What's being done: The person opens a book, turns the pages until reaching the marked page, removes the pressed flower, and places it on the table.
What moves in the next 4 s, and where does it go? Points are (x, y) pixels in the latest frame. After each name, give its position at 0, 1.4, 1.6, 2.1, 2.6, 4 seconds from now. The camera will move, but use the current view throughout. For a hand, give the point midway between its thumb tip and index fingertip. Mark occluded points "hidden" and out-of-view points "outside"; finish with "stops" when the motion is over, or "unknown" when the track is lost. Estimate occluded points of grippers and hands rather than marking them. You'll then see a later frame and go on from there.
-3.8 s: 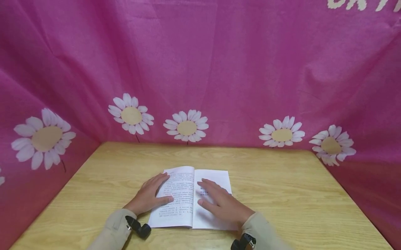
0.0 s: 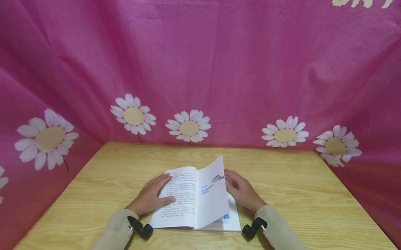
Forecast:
left hand: (178, 184) (176, 183) (175, 179) (171, 175) (172, 172) unknown
right hand: (222, 175) (197, 196) (194, 198) (192, 205) (192, 205) (215, 181)

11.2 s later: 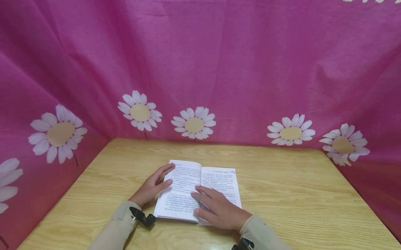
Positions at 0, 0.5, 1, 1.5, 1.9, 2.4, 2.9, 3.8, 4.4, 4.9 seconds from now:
left hand: (177, 170) (182, 180) (182, 181) unknown
right hand: (196, 199) (204, 188) (226, 174) (230, 173) (229, 175) (230, 174) (235, 172) (235, 173) (236, 170) (232, 171)

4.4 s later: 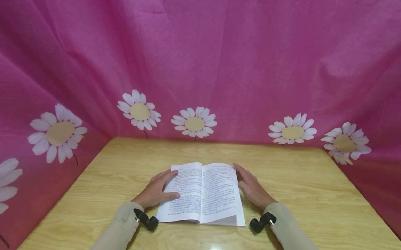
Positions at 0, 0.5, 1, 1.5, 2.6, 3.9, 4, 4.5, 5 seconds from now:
right hand: (237, 170) (233, 170) (225, 174) (218, 176) (201, 189) (195, 204) (195, 203) unknown

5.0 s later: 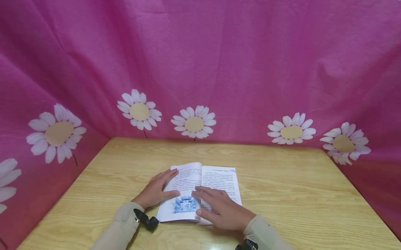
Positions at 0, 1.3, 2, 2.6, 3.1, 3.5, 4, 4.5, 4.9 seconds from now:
right hand: (198, 198) (231, 174) unknown

